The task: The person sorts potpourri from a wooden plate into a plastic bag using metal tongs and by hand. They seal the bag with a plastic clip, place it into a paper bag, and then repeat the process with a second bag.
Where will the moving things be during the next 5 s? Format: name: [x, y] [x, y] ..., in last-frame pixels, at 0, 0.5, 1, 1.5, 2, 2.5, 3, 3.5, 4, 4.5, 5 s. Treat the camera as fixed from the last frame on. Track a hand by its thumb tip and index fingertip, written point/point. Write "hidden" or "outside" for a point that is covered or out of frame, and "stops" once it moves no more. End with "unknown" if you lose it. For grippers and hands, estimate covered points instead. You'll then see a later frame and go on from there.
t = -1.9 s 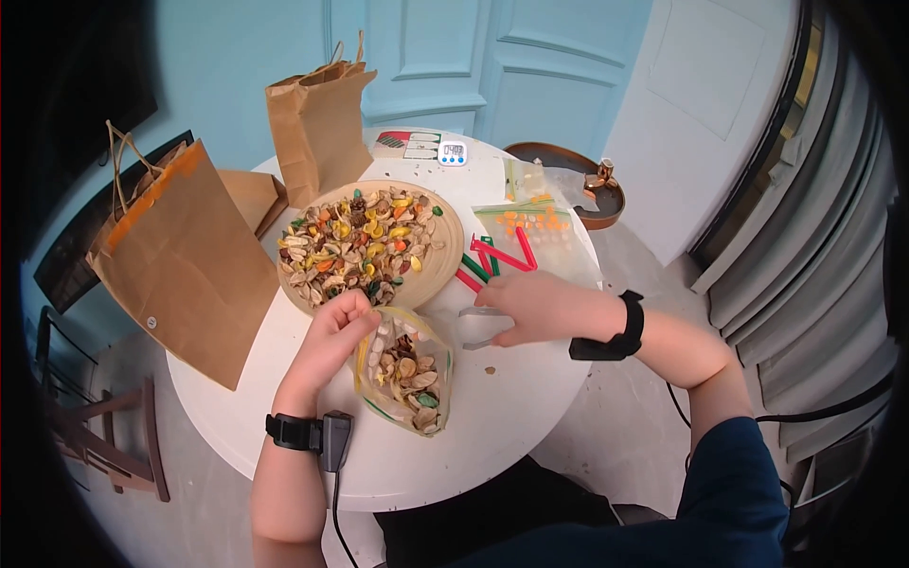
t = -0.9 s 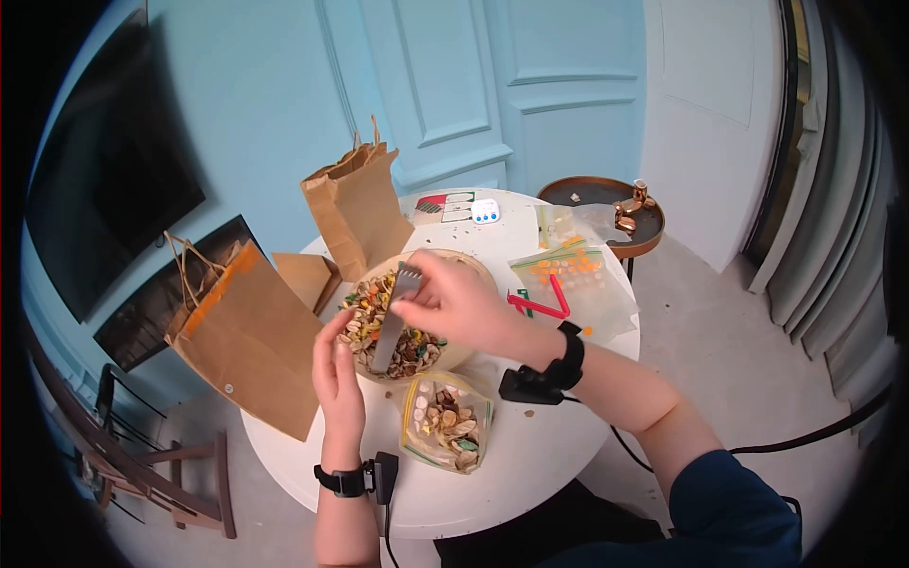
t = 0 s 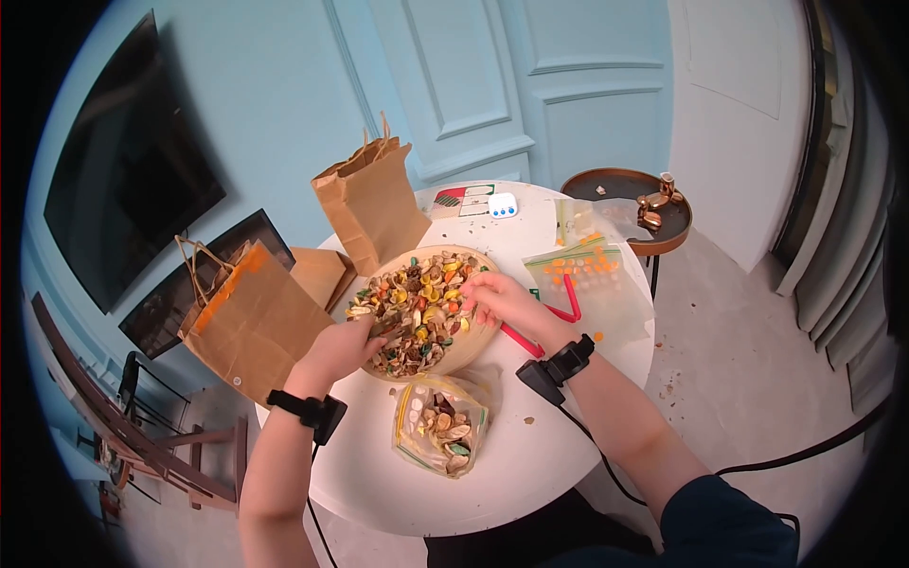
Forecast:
metal tongs: [378, 328] [378, 329] [373, 434] [342, 355] [404, 310] [404, 316] [375, 412] [360, 342] [420, 303] [406, 308] [385, 431]
left hand: [382, 342]/[363, 335] [372, 336]/[357, 336] [364, 444]/[359, 435] [339, 376]/[330, 366] [399, 322]/[386, 313] [399, 326]/[389, 320] [362, 425]/[359, 415] [354, 377]/[340, 349] [411, 314]/[401, 300] [395, 320]/[384, 310] [373, 443]/[369, 423]
right hand: [467, 289]/[463, 294] [468, 289]/[461, 291] [458, 307]/[454, 312] [460, 307]/[454, 313] [459, 307]/[455, 311] [458, 307]/[456, 312] [459, 308]/[455, 313] [458, 311]/[459, 318] [466, 292]/[465, 303] stops

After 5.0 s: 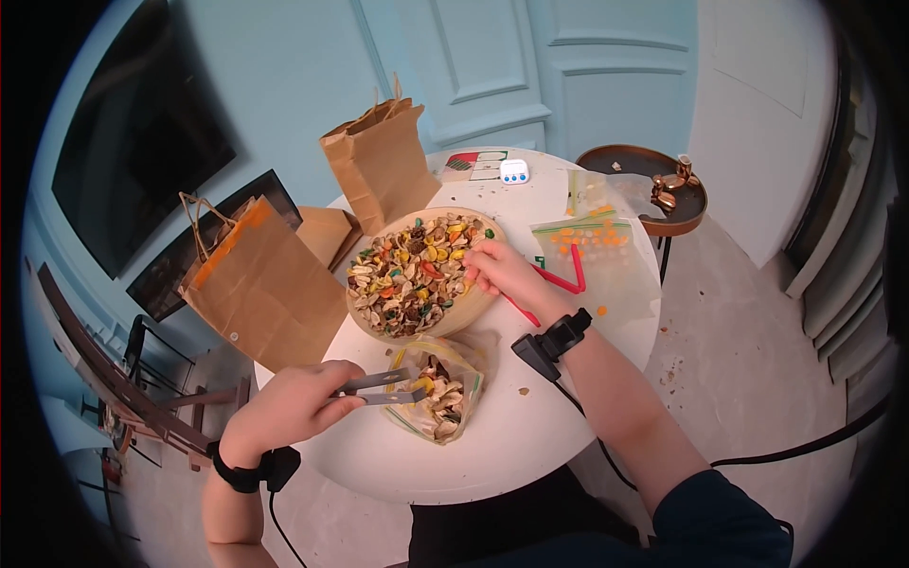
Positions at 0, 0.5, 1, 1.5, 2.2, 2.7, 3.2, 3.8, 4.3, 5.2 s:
metal tongs: [372, 389] [345, 311] [397, 267] [403, 272] [379, 337] [373, 278] [375, 286] [381, 300] [395, 263] [388, 360]
dotted zip bag of potpourri: [436, 389] [432, 391] [435, 374] [444, 371] stops
left hand: [358, 401]/[357, 380] [336, 337]/[324, 318] [393, 280]/[381, 264] [393, 277]/[385, 271] [362, 355]/[360, 336] [371, 292]/[356, 283] [377, 295]/[364, 290] [369, 316]/[355, 307] [394, 274]/[381, 266] [377, 373]/[373, 356]
right hand: [466, 255]/[467, 267] [464, 367]/[481, 359] [446, 333]/[468, 349] [442, 329]/[462, 347] [440, 330]/[460, 347] [441, 332]/[456, 346] stops

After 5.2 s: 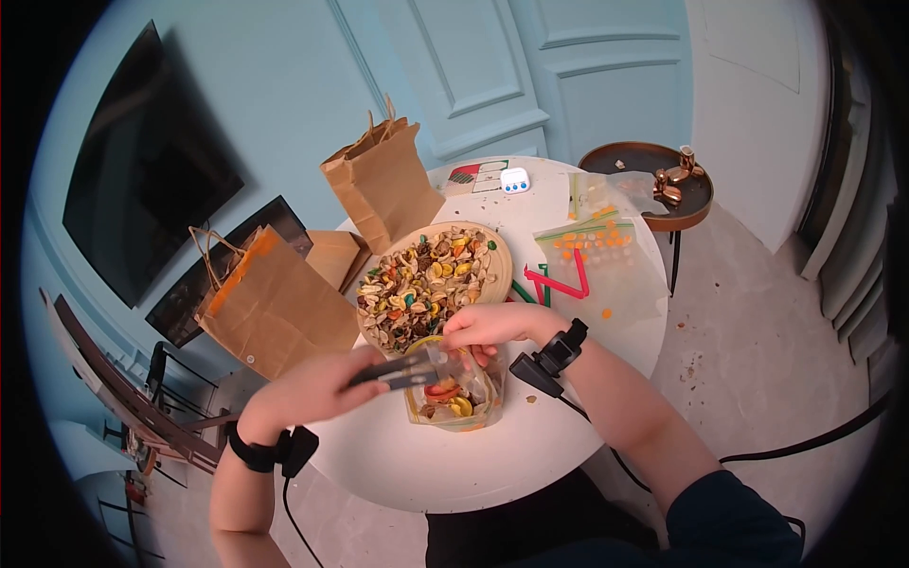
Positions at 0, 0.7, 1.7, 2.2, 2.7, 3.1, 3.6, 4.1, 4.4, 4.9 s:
metal tongs: [392, 375] [391, 276] [379, 323] [383, 301] [383, 291] [406, 368] [402, 297] [385, 296] stops
dotted zip bag of potpourri: [454, 385] [453, 384] [452, 383] [453, 385] [454, 385] [454, 388] [453, 384] [443, 360] [446, 355] [428, 322]
left hand: [381, 388]/[378, 372] [391, 288]/[378, 280] [368, 352]/[362, 337] [379, 313]/[365, 306] [372, 306]/[360, 302] [386, 376]/[382, 365] [395, 313]/[379, 299] [400, 344]/[395, 321] [403, 392]/[401, 380] [360, 294]/[361, 293]
right hand: [443, 347]/[457, 359] [443, 347]/[459, 357] [444, 348]/[459, 359] [443, 348]/[459, 359] [444, 348]/[460, 359] [445, 348]/[459, 359] [442, 343]/[456, 356] [441, 291]/[453, 310] [447, 274]/[457, 294] [465, 245]/[449, 231]

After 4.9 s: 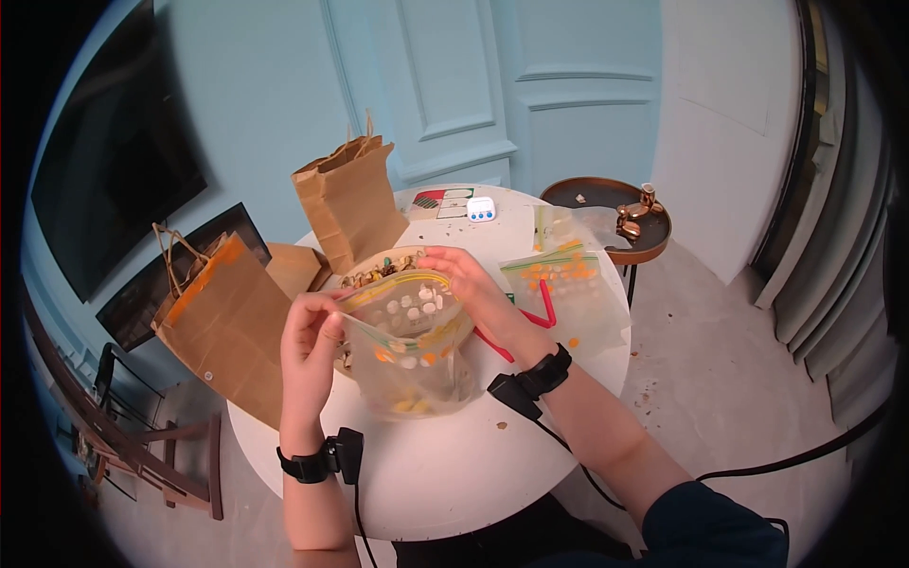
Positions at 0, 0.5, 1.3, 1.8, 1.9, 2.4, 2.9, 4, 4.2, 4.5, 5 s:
dotted zip bag of potpourri: [408, 348] [389, 356] [392, 348] [392, 351] [393, 351] [402, 368] [411, 382] [377, 361] stops
left hand: [338, 315]/[338, 314] [327, 320]/[323, 325] [322, 322]/[318, 333] [320, 321]/[321, 329] [327, 320]/[327, 327] [364, 339]/[359, 341] [389, 347]/[382, 350] [303, 323]/[315, 323] [298, 323]/[315, 321] stops
right hand: [448, 271]/[428, 256] [428, 300]/[425, 284] [445, 280]/[444, 287] [434, 291]/[432, 289] [428, 299]/[425, 292] [423, 293]/[423, 276] [405, 352]/[408, 342] [430, 299]/[437, 302] [431, 294]/[438, 300] [432, 293]/[439, 300] [437, 284]/[442, 293]

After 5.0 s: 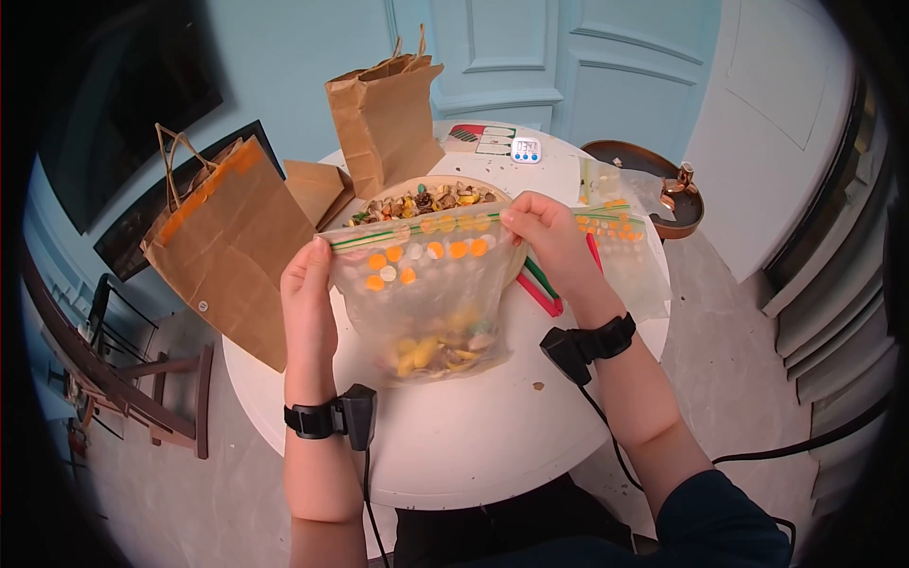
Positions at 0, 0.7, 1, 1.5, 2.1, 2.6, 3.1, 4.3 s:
dotted zip bag of potpourri: [425, 294] [453, 336] [453, 336] [452, 324] [449, 321] [442, 318] [436, 315] [455, 324]
red sealing clip: [594, 254] [594, 254] [567, 255] [603, 228] [610, 234] [521, 292] [427, 293] [502, 296]
left hand: [316, 241]/[347, 244] [275, 242]/[326, 222] [274, 271]/[348, 253] [385, 303]/[368, 302] [379, 286]/[370, 292] [375, 270]/[376, 264] [370, 257]/[376, 237] [393, 262]/[415, 253]
right hand: [504, 215]/[508, 227] [568, 211]/[559, 210] [558, 265]/[569, 257] [584, 226]/[582, 208] [571, 221]/[548, 206] [534, 294]/[517, 279] [480, 288]/[479, 223] [502, 300]/[486, 283]

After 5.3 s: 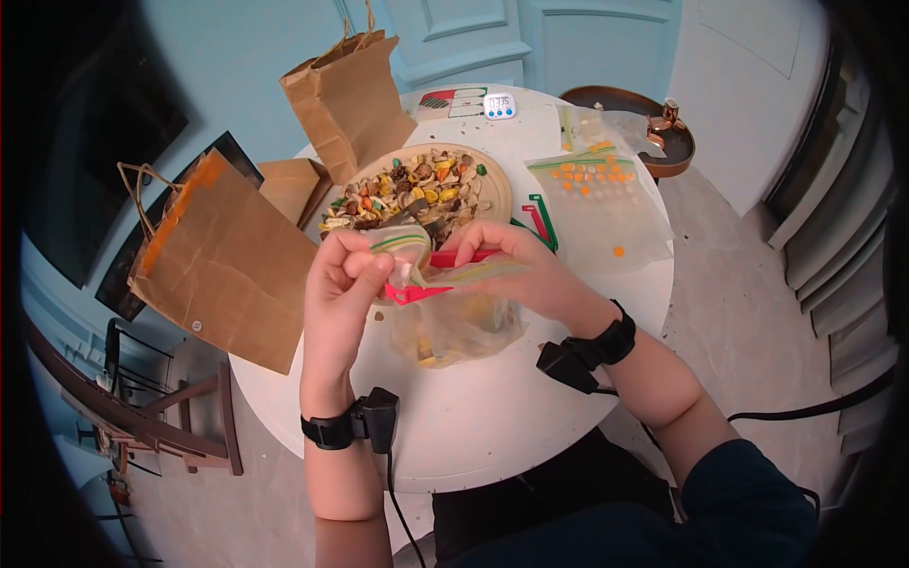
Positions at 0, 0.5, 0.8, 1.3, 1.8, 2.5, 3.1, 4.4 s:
dotted zip bag of potpourri: [450, 305] [454, 312] [456, 317] [455, 327] [467, 324] [481, 326] [481, 325] [472, 345]
red sealing clip: [428, 288] [429, 302] [430, 304] [443, 313] [452, 312] [453, 298] [446, 303] [431, 320]
left hand: [385, 259]/[390, 247] [388, 258]/[390, 248] [395, 267]/[395, 245] [395, 273]/[400, 268] [462, 279]/[472, 271] [433, 312]/[415, 311] [428, 308]/[414, 293] [418, 343]/[400, 336]
right hand: [463, 288]/[461, 262] [462, 303]/[460, 276] [461, 312]/[454, 275] [467, 330]/[461, 298] [455, 330]/[438, 262] [459, 300]/[439, 255] [457, 302]/[443, 263] [458, 318]/[430, 286]

